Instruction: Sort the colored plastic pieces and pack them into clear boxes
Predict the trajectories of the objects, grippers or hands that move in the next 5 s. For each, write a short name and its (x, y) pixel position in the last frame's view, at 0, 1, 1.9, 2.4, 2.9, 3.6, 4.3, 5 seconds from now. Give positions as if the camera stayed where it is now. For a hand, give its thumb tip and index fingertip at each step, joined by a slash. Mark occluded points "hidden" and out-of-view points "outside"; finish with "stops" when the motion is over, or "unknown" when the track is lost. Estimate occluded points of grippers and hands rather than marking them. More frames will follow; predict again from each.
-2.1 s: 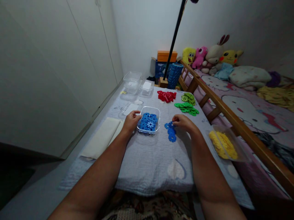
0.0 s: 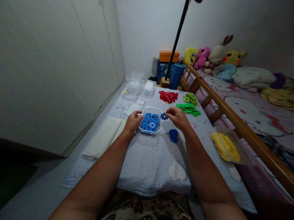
blue plastic snowflake piece: (173, 133) (173, 133) (171, 123) (152, 127) hidden hidden hidden hidden
blue plastic snowflake piece: hidden hidden (173, 132) (173, 132) (173, 132) (172, 125) (145, 121) hidden
right hand: (166, 115)/(165, 115) (174, 124)/(172, 125) (172, 122)/(174, 122) (155, 126)/(152, 127) (175, 125)/(173, 124) (174, 125)/(176, 125) (148, 124)/(146, 124) (174, 140)/(172, 136)

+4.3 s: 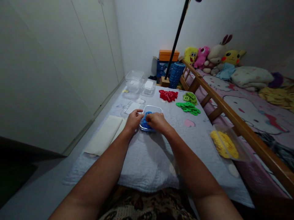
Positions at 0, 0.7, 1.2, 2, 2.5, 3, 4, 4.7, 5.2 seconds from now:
clear lid with white label: (133, 108) (133, 108) (133, 108) (133, 108) (134, 108) (134, 106) (161, 108) (153, 117) (153, 117)
blue plastic snowflake piece: (173, 137) (173, 137) (166, 120) hidden hidden hidden hidden hidden hidden
left hand: (145, 115)/(143, 112) (145, 115)/(144, 112) (145, 114)/(144, 111) (141, 111)/(141, 110) (137, 118)/(136, 116) (137, 115)/(137, 114) (159, 121)/(158, 119) (145, 116)/(144, 112) (144, 116)/(143, 113)
right hand: (149, 122)/(146, 123) (174, 138)/(172, 134) (167, 119)/(168, 119) (155, 115)/(154, 114) (167, 120)/(165, 120) (166, 121)/(165, 122) (166, 117)/(171, 110) (163, 118)/(163, 115) (159, 121)/(162, 115)

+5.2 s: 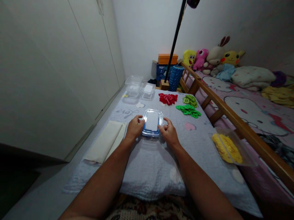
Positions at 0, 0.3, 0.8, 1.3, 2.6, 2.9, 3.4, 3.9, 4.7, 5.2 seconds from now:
clear box of blue pieces: (152, 125) (152, 125) (155, 124) (156, 123) (156, 123) (156, 124) (155, 124) (164, 122) (176, 123) (175, 123)
clear lid with white label: (152, 121) (152, 121) (155, 120) (156, 120) (156, 119) (156, 119) (155, 120) (164, 118) (175, 119) (175, 119)
left hand: (143, 120)/(143, 117) (144, 121)/(144, 119) (147, 120)/(147, 119) (148, 121)/(145, 117) (149, 122)/(146, 118) (149, 122)/(147, 118) (149, 122)/(147, 118) (152, 121)/(149, 117) (156, 126)/(155, 122) (170, 122)/(165, 117)
right hand: (159, 125)/(162, 119) (159, 126)/(163, 118) (162, 124)/(166, 118) (162, 123)/(166, 120) (163, 124)/(165, 121) (163, 124)/(165, 121) (163, 124)/(165, 121) (173, 120)/(174, 119) (191, 115)/(191, 113) (188, 105)/(194, 105)

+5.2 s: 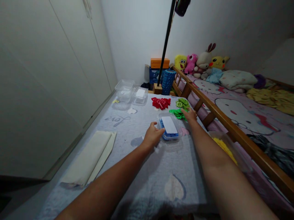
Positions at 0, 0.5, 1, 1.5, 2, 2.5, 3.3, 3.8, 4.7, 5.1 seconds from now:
clear box of blue pieces: (169, 129) (164, 128) (154, 126) (144, 124) (143, 124) (142, 124) (141, 125) (147, 120) (183, 121) (183, 118)
clear lid with white label: (169, 125) (164, 125) (154, 123) (143, 121) (143, 121) (143, 121) (142, 121) (148, 116) (184, 117) (184, 114)
pile of bright green plastic pieces: (179, 114) (177, 114) (171, 118) (161, 132) (162, 133) (160, 132) (160, 135) stops
left hand: (164, 129)/(158, 123) (158, 129)/(155, 123) unknown
right hand: (181, 109)/(187, 109) (178, 110)/(183, 110) (170, 120)/(173, 116) (163, 120)/(162, 120) (163, 116)/(165, 112) (166, 123)/(163, 121) (152, 124)/(153, 119) (159, 122)/(159, 116) (193, 121)/(193, 118) (177, 121)/(178, 120)

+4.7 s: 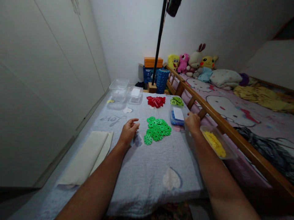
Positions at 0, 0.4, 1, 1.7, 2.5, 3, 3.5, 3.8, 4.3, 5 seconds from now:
clear box of blue pieces: (177, 117) (177, 115) (191, 117) (195, 120) (196, 121) stops
clear lid with white label: (178, 114) (178, 111) (192, 113) (196, 115) (197, 116) (196, 116) (199, 118) stops
left hand: (140, 124)/(139, 120) (140, 124)/(139, 122) (141, 126)/(140, 123) (142, 126)/(141, 123) (141, 126)/(141, 123) (141, 126)/(141, 123) (141, 127)/(141, 124) (143, 124)/(144, 121) (141, 110)/(140, 102) (140, 105)/(138, 96)
right hand: (187, 117)/(186, 114) (173, 118)/(173, 117) (190, 119)/(189, 119) (196, 123)/(195, 122) (197, 125)/(196, 125) (195, 121)/(195, 121) (157, 122)/(158, 118) (157, 123)/(158, 120) stops

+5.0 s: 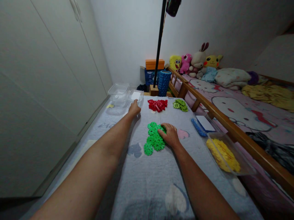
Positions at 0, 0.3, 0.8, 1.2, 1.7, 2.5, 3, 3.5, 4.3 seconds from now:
empty clear box with labeled lid: (136, 98) (136, 99) (136, 108) (136, 119) (136, 119) (137, 120) (137, 123) (141, 132) (141, 133)
left hand: (140, 109)/(138, 100) (139, 110)/(138, 101) (138, 120)/(136, 112) (140, 136)/(137, 125) (149, 154)/(147, 138) (131, 127)/(127, 120) (127, 130)/(124, 124) unknown
right hand: (159, 130)/(159, 126) (159, 130)/(159, 126) (159, 130)/(160, 126) (160, 131)/(160, 128) (148, 132)/(147, 125) (159, 134)/(159, 131) (148, 119)/(149, 116) (150, 121)/(149, 119) (151, 120)/(149, 118)

